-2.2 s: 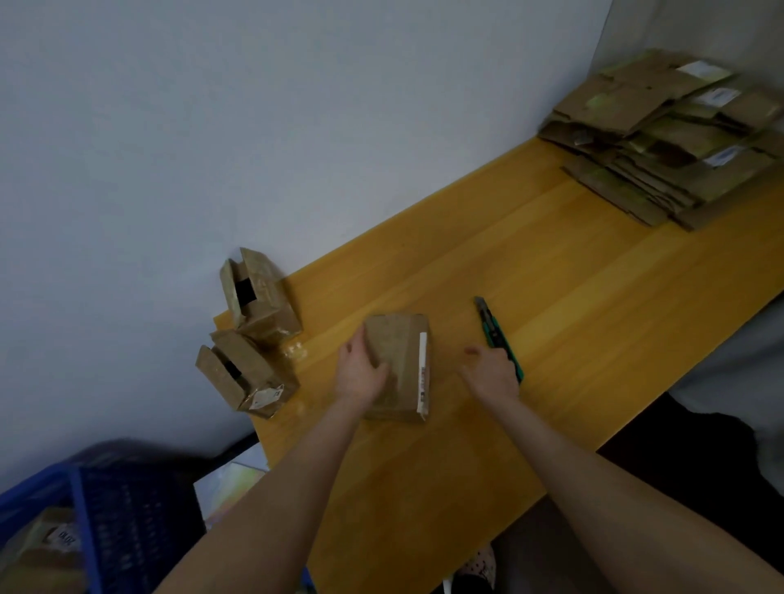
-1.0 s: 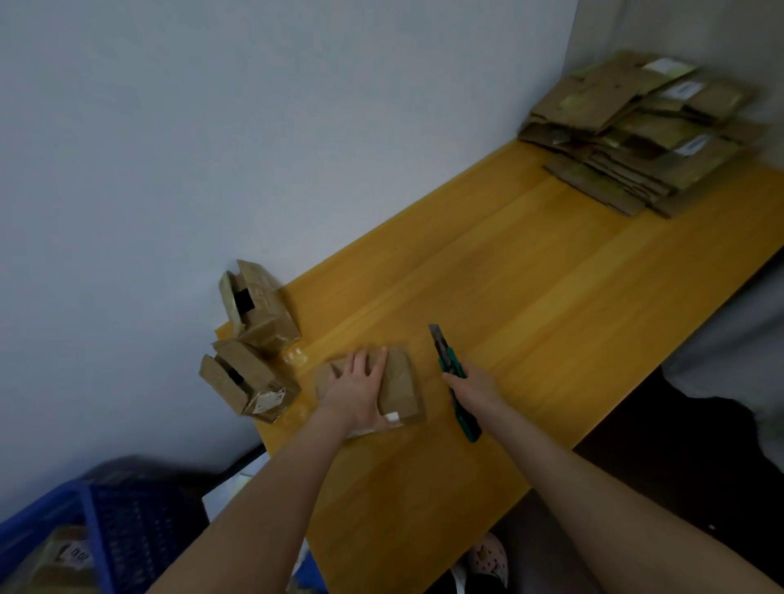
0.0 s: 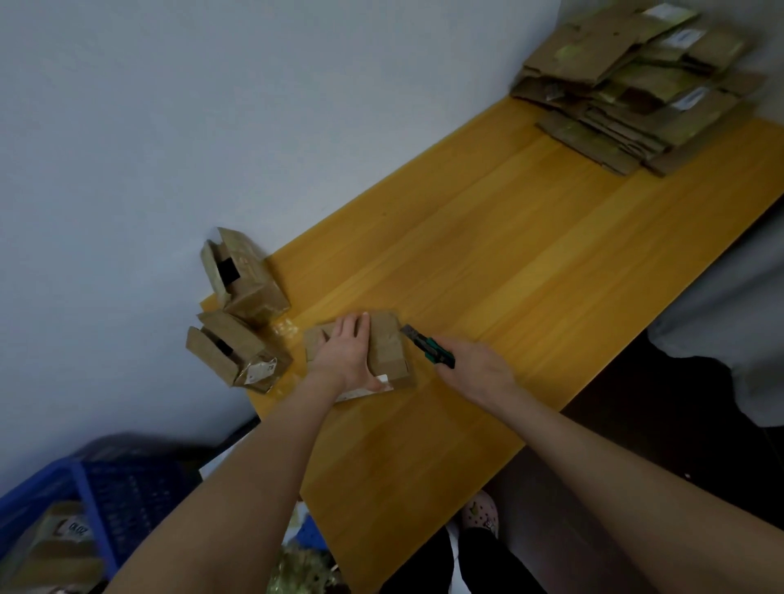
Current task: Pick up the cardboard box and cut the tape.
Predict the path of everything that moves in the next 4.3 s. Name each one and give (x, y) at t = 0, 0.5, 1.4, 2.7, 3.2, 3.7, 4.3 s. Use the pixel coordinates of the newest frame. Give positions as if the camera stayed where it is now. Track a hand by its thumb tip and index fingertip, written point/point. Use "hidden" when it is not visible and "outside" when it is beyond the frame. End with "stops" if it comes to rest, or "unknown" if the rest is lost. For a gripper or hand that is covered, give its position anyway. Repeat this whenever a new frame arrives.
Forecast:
brown cardboard box with shipping label: (358, 355) (357, 357) (357, 357) (361, 334) (365, 332) (366, 334) (334, 289)
green utility knife: (443, 358) (445, 372) (456, 397) (407, 322) (393, 319) (393, 327) (432, 338)
left hand: (391, 388)/(364, 309) (390, 387)/(363, 309) (393, 381)/(359, 307) (345, 316)/(329, 311) (355, 311)/(342, 315) (356, 313)/(343, 321) (318, 276)/(282, 288)
right hand: (438, 357)/(430, 334) (433, 364)/(430, 336) (441, 388)/(443, 375) (398, 318)/(401, 314) (396, 323)/(389, 279) (399, 330)/(388, 291) (419, 338)/(425, 313)

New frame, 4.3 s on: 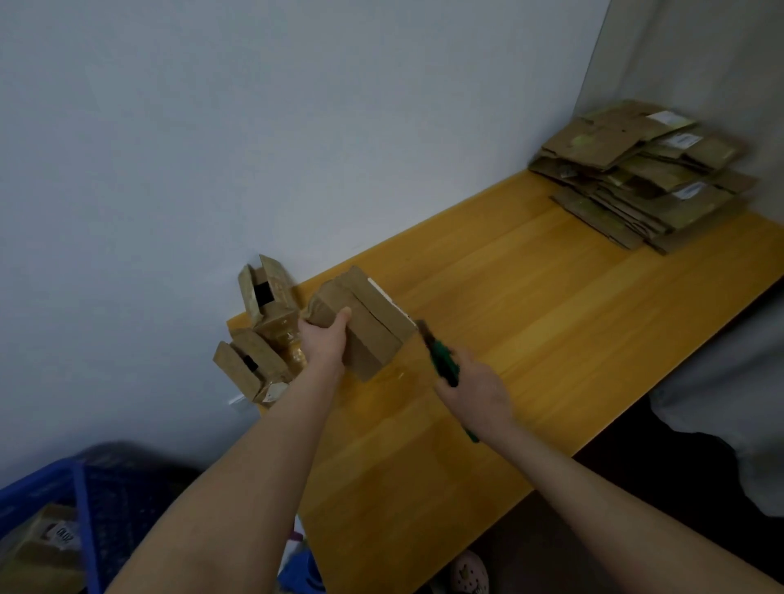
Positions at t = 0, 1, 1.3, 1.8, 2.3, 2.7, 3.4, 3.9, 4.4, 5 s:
brown cardboard box with shipping label: (360, 321) (375, 375) (375, 375) (370, 365) (365, 369) (364, 373) (372, 402) (384, 402) (379, 406) (385, 389)
green utility knife: (448, 375) (444, 346) (468, 345) (464, 357) (461, 372) (466, 363) (398, 333) (438, 414) stops
left hand: (349, 307)/(313, 314) (399, 412)/(382, 328) (408, 406)/(392, 331) (407, 394)/(376, 319) (401, 392)/(369, 321) (401, 371)/(348, 324) (368, 381)/(329, 356) (386, 396)/(339, 357) (374, 390)/(344, 371) (354, 374)/(355, 382)
right hand: (436, 374)/(443, 352) (432, 365)/(437, 365) (441, 379)/(443, 374) (439, 375)/(437, 344) (443, 386)/(437, 353) (449, 372)/(455, 350) (412, 366)/(428, 352) (393, 394)/(409, 399) (394, 394)/(411, 395) (378, 382)/(433, 360)

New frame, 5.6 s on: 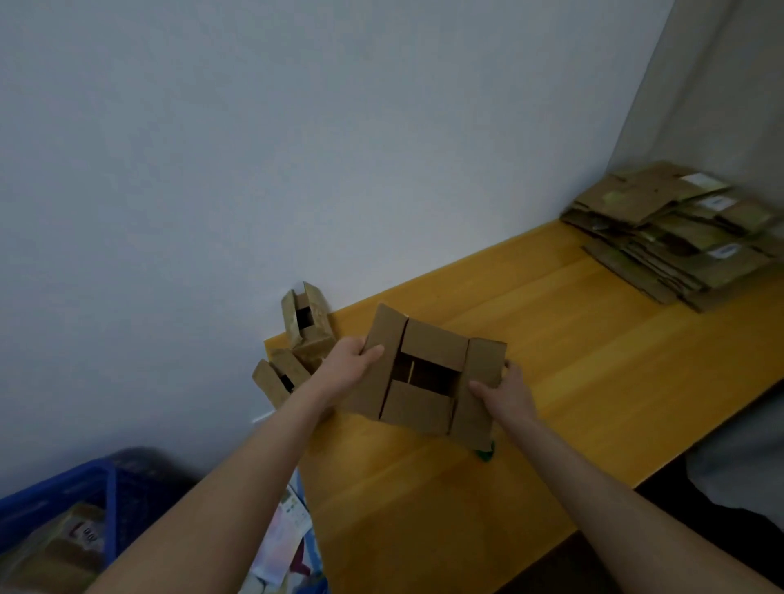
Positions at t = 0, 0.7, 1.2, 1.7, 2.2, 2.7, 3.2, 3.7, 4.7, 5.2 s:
brown cardboard box with shipping label: (426, 377) (421, 374) (430, 327) (436, 336) (408, 343) (438, 356) (451, 348) (441, 346) (418, 345) (452, 343)
left hand: (384, 343)/(385, 361) (414, 313)/(400, 331) (387, 322)/(334, 308) (383, 337)/(384, 309) (355, 300)/(378, 325) (386, 345)/(394, 312) (396, 343)/(411, 346) (392, 324)/(402, 349) (379, 348)/(348, 331) (373, 321)/(391, 322)
right hand: (468, 379)/(503, 362) (457, 342)/(467, 331) (485, 323)/(484, 345) (494, 337)/(491, 346) (478, 356)/(471, 332) (513, 325)/(487, 330) (466, 352)/(474, 352) (474, 360)/(485, 342) (463, 351)/(456, 356) (540, 324)/(495, 334)

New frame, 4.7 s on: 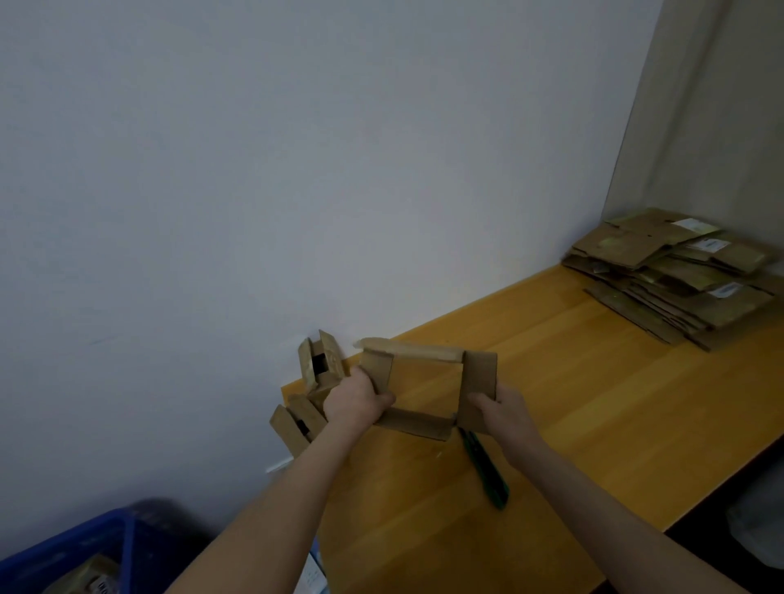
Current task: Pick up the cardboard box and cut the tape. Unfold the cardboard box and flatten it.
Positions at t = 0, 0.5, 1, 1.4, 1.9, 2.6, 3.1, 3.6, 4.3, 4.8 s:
brown cardboard box with shipping label: (426, 388) (458, 385) (456, 388) (441, 401) (421, 455) (417, 465) (437, 457) (436, 461) (436, 465) (436, 468)
green utility knife: (483, 463) (483, 463) (483, 463) (483, 463) (492, 447) (498, 436) (508, 429) stops
left hand: (389, 391)/(361, 375) (383, 365)/(400, 366) (416, 393)/(379, 367) (398, 408)/(372, 396) (459, 458)/(436, 426) (461, 475)/(435, 431) (440, 457)/(425, 428) (436, 467)/(417, 438) (430, 485)/(413, 458) (393, 481)/(363, 456)
right hand: (468, 392)/(461, 397) (540, 365)/(498, 376) (497, 388)/(506, 406) (491, 402)/(504, 396) (464, 443)/(474, 441) (504, 448)/(514, 443) (431, 443)/(431, 419) (430, 448)/(432, 422) (439, 470)/(442, 444) (477, 474)/(500, 449)

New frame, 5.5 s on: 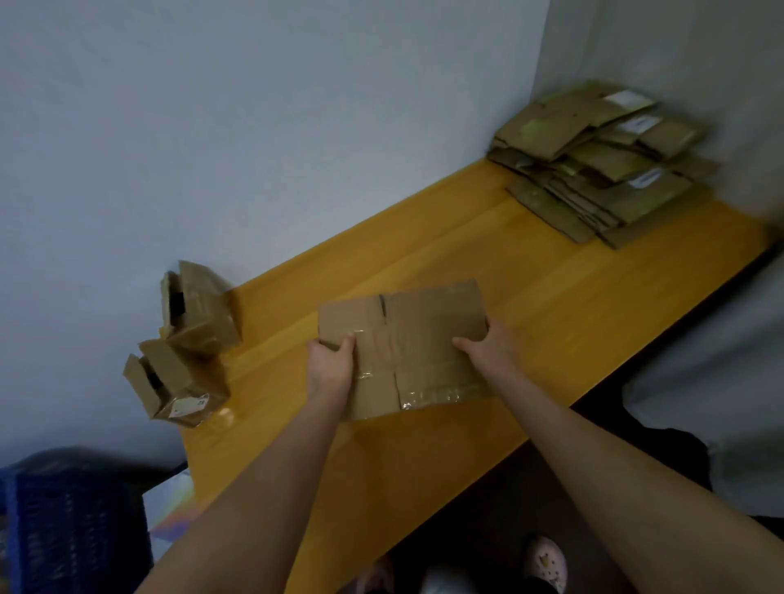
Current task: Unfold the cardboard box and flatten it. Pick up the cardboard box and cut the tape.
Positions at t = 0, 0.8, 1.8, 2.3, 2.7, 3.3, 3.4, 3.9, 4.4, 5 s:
brown cardboard box with shipping label: (403, 349) (648, 138) (702, 66) (732, 52) (555, 121) stops
small cardboard box with red-marked label: (175, 383) (175, 383) (175, 383) (175, 383) (175, 383) (175, 383) (175, 383) (179, 379) (201, 384) (289, 368)
left hand: (348, 332)/(330, 343) (530, 181)/(509, 191) (593, 128)/(565, 119) (572, 150)/(544, 133) (507, 232)/(477, 209) (351, 354)/(318, 329) (315, 358)/(284, 334) (172, 374)/(129, 369) (163, 384)/(160, 394) (267, 366)/(258, 372)
right hand: (451, 340)/(475, 322) (642, 158)/(664, 134) (632, 121)/(633, 104) (604, 116)/(603, 90) (538, 194)/(530, 166) (382, 308)/(372, 273) (346, 316)/(338, 281) (221, 350)/(222, 327) (184, 381)/(195, 387) (270, 380)/(281, 356)

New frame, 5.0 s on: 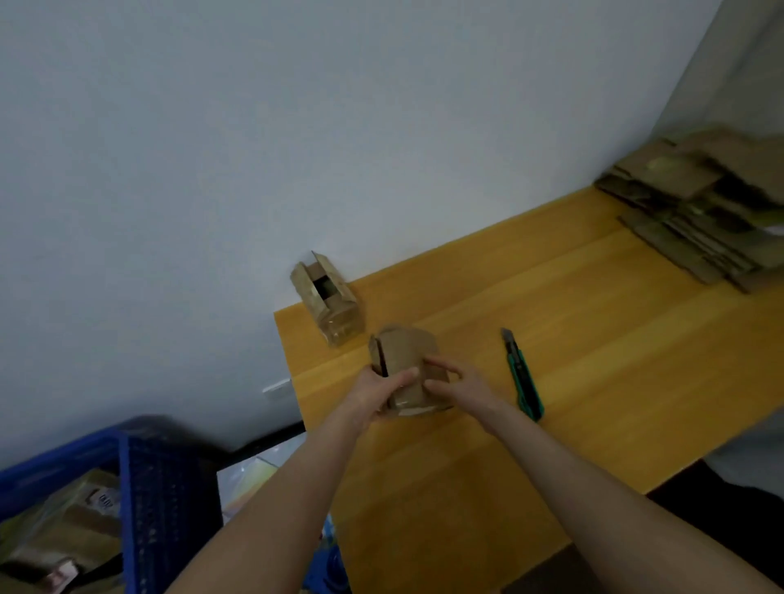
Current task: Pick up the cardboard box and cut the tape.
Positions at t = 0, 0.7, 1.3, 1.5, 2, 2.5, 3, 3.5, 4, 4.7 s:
green utility knife: (522, 375) (522, 375) (522, 375) (517, 359) (494, 383) (482, 349) (474, 340) (479, 352) (469, 387) (487, 368)
small cardboard box with red-marked label: (408, 370) (430, 355) (416, 386) (424, 393) (423, 395) (428, 376) (420, 371) (404, 364) (405, 378) (426, 364)
left hand: (420, 365)/(396, 369) (427, 369)/(419, 364) (431, 409)/(412, 344) (426, 416)/(419, 353) (427, 421)/(418, 357) (425, 403)/(415, 341) (422, 390)/(404, 331) (412, 389)/(393, 326) (440, 392)/(406, 338) (436, 377)/(400, 325)
right hand: (423, 380)/(424, 358) (445, 365)/(469, 358) (415, 390)/(431, 350) (487, 377)/(497, 352) (498, 406)/(509, 394) (464, 353)/(470, 351) (456, 347)/(465, 347) (467, 345)/(475, 353) (445, 372)/(453, 378) (474, 348)/(478, 356)

